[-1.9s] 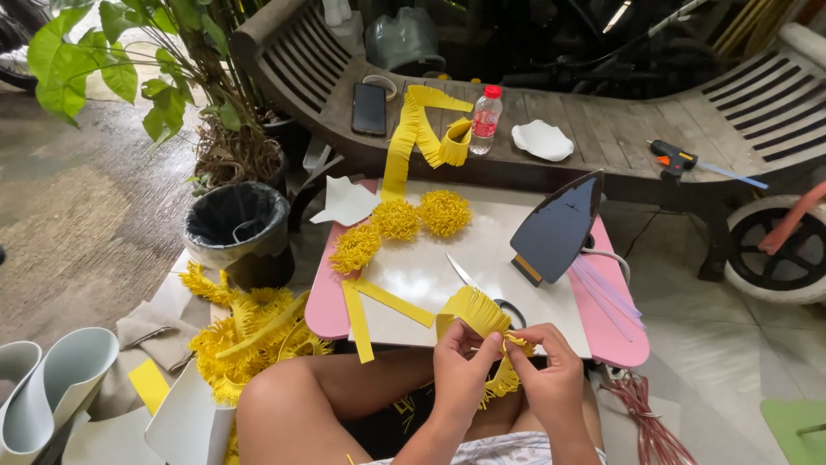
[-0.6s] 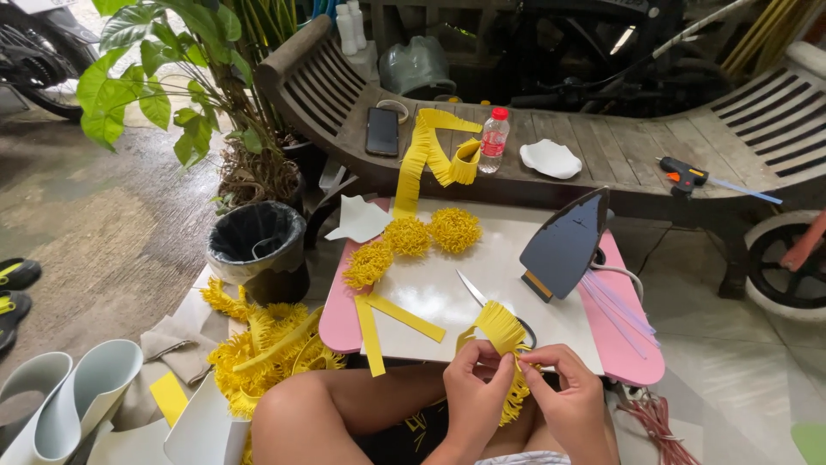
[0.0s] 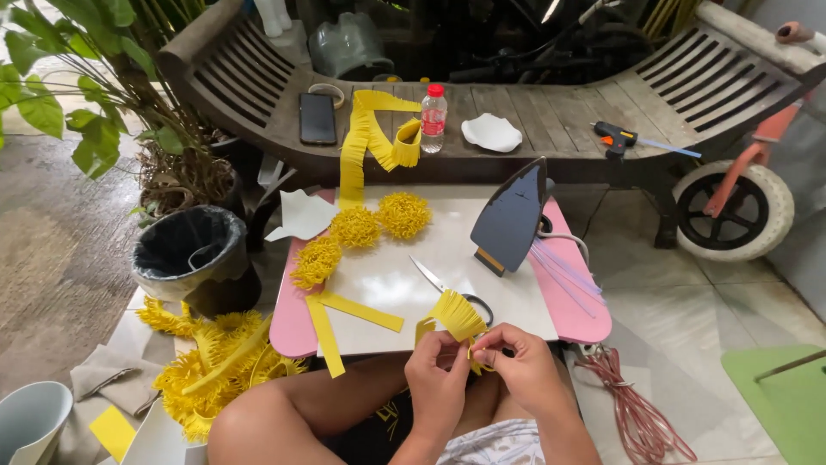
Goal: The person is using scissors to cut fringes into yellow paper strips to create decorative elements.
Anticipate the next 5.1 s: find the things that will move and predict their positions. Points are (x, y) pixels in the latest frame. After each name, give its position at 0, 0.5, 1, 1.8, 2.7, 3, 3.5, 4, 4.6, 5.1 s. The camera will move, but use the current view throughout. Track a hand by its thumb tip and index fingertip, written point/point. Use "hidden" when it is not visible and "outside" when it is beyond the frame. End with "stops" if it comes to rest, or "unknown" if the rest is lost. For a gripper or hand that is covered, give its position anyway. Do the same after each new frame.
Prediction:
yellow fringed strip: (465, 323) (453, 324) (453, 325) (442, 318) (445, 318) (449, 318) (449, 325) (459, 326) (450, 328) (447, 338)
left hand: (470, 349)/(463, 348) (470, 350)/(469, 352) (473, 349)/(466, 351) (459, 339)/(458, 339) (463, 335)/(460, 330) (461, 336)/(459, 337) (462, 341)/(454, 327) (466, 352)/(461, 337) (461, 350)/(457, 342) (462, 360)/(456, 342)
right hand: (478, 358)/(478, 351) (482, 352)/(480, 345) (478, 347)/(479, 342) (470, 352)/(464, 340) (468, 346)/(469, 340) (469, 346)/(471, 340) (465, 351)/(466, 334) (483, 346)/(478, 330) (469, 354)/(467, 344) (482, 365)/(471, 338)

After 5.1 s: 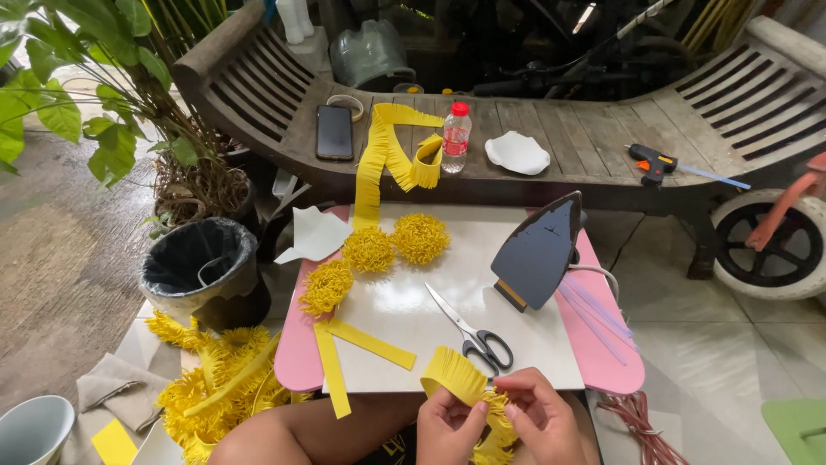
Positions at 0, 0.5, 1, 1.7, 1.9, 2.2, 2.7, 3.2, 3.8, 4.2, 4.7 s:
yellow fringed strip: (469, 384) (472, 386) (474, 386) (480, 385) (484, 390) (489, 391) (502, 395) (508, 402) (512, 407) (509, 389) (494, 378)
left hand: (485, 411)/(479, 389) (484, 408)/(482, 391) (492, 407)/(484, 389) (496, 405)/(488, 389) (499, 408)/(492, 393) (507, 413)/(498, 397) (522, 418)/(511, 400) (525, 424)/(517, 406) (529, 432)/(521, 415) (518, 407)/(518, 399) (505, 400)/(504, 383)
right hand: (506, 418)/(496, 386) (496, 410)/(496, 403) (512, 402)/(500, 382) (540, 387)/(549, 337) (555, 389)/(566, 337) (561, 396)/(575, 343) (587, 402)/(608, 348) (600, 413)/(621, 353) (598, 410)/(620, 355) (605, 398)/(626, 343) (506, 406)/(510, 383)

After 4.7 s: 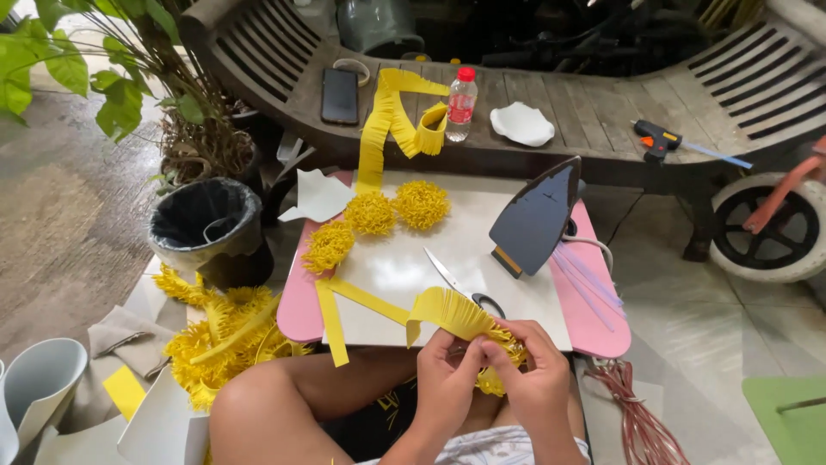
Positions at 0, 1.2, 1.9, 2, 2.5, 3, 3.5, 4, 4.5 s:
yellow fringed strip: (478, 324) (459, 301) (487, 293) (487, 302) (464, 297) (492, 298) (518, 255) (513, 259) (508, 256)
black-handled scissors: (461, 287) (461, 287) (461, 287) (461, 287) (480, 308) (481, 322) (606, 341) (576, 347) (570, 332)
left hand: (486, 343)/(487, 330) (467, 317)/(466, 307) (449, 291)/(449, 290) (451, 296)/(451, 295) (430, 283)/(440, 273) (475, 274)/(479, 261) (487, 227)/(487, 225) (485, 239)/(481, 237) (484, 237)/(480, 238)
right hand: (487, 349)/(492, 330) (473, 319)/(477, 298) (508, 326)/(505, 320) (503, 331)/(498, 328) (484, 319)/(482, 307) (507, 338)/(502, 318) (631, 375)/(617, 347) (614, 377)/(596, 355) (608, 360)/(589, 341)

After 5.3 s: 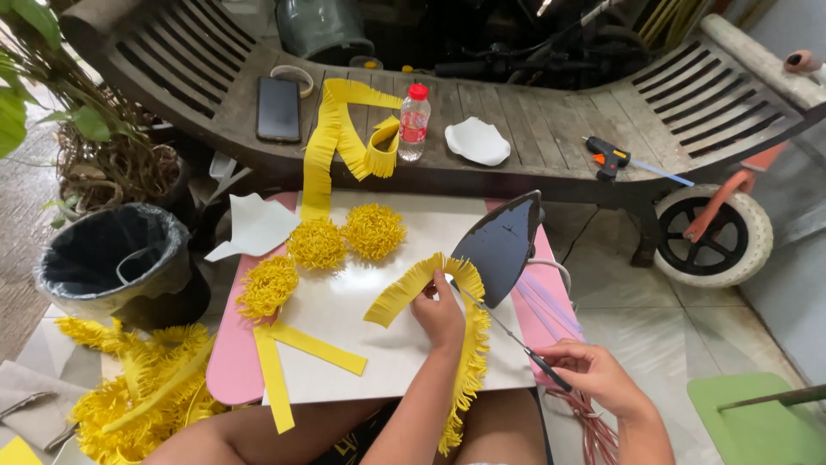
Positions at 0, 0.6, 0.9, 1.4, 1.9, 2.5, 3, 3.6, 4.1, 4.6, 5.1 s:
black-handled scissors: (514, 337) (499, 318) (501, 321) (493, 326) (492, 322) (499, 327) (498, 324) (498, 321) (495, 313) (500, 320) (501, 320)
left hand: (438, 274)/(436, 274) (439, 276)/(440, 275) (439, 277)/(440, 276) (437, 275)/(440, 273) (443, 280)/(447, 277) (448, 279)/(438, 276) (456, 279)/(450, 282) (457, 279)/(454, 284) (455, 272)/(449, 274) (454, 277)/(452, 281) (452, 279)/(454, 285)
right hand: (556, 372)/(537, 355) (531, 354)/(518, 335) (539, 358)/(529, 341) (526, 370)/(515, 355) (515, 370)/(511, 355) (518, 366)/(515, 349) (523, 364)/(518, 346) (519, 362)/(516, 339) (514, 353)/(514, 334) (522, 357)/(518, 340) (525, 360)/(520, 342)

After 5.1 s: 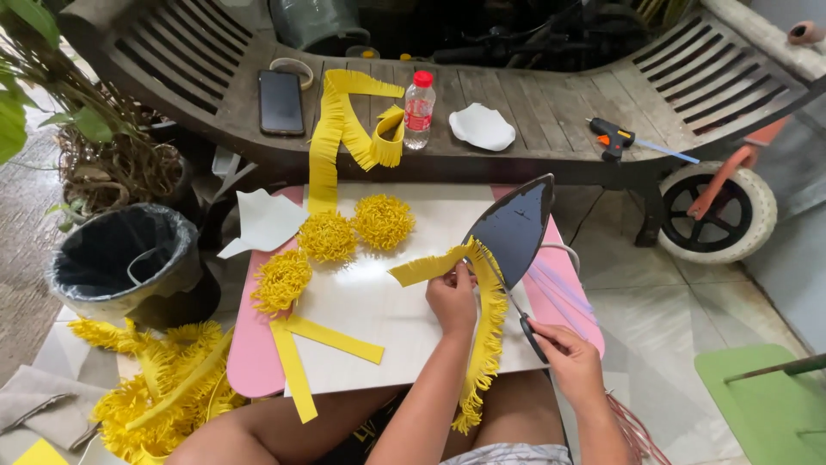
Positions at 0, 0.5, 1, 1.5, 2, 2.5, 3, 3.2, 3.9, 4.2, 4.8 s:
black-handled scissors: (514, 302) (515, 302) (518, 306) (518, 308) (514, 305) (513, 300) (511, 304) (510, 307) (509, 304) (511, 304) (581, 307)
left hand: (462, 263)/(465, 269) (458, 263)/(472, 277) (458, 270)/(476, 285) (457, 271)/(475, 284) (461, 269)/(475, 278) (459, 266)/(461, 268) (459, 264)/(456, 257) (459, 267)/(454, 260) (458, 266)/(455, 261) (460, 261)/(456, 257) (460, 268)/(456, 264)
right hand: (537, 341)/(532, 323) (539, 340)/(533, 324) (542, 342)/(537, 326) (542, 343)/(537, 327) (532, 343)/(533, 326) (531, 341)/(529, 324) (528, 343)/(525, 326) (525, 343)/(524, 328) (523, 342)/(523, 327) (525, 344)/(526, 327) (567, 348)/(574, 338)

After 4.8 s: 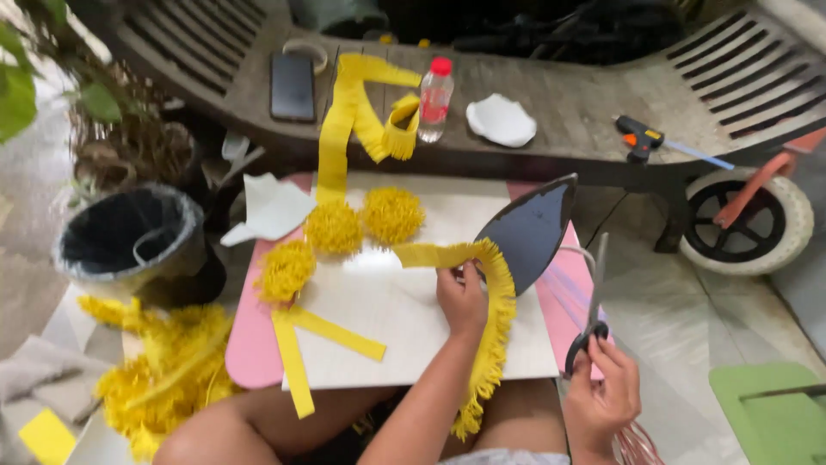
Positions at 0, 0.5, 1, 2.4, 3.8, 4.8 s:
yellow fringed strip: (498, 276) (495, 271) (494, 270) (411, 308) (386, 333) (373, 361)
black-handled scissors: (595, 305) (528, 319) (521, 320) (444, 333) (423, 322) (423, 322)
left hand: (469, 257)/(466, 252) (469, 256)/(468, 251) (470, 257)/(468, 253) (376, 306)/(371, 291) (404, 348)/(400, 371) (420, 335)/(428, 354)
right hand: (577, 346)/(586, 336) (545, 365)/(544, 349) (545, 367)/(543, 351) (464, 354)/(462, 342) (434, 311)/(412, 334) (449, 345)/(449, 374)

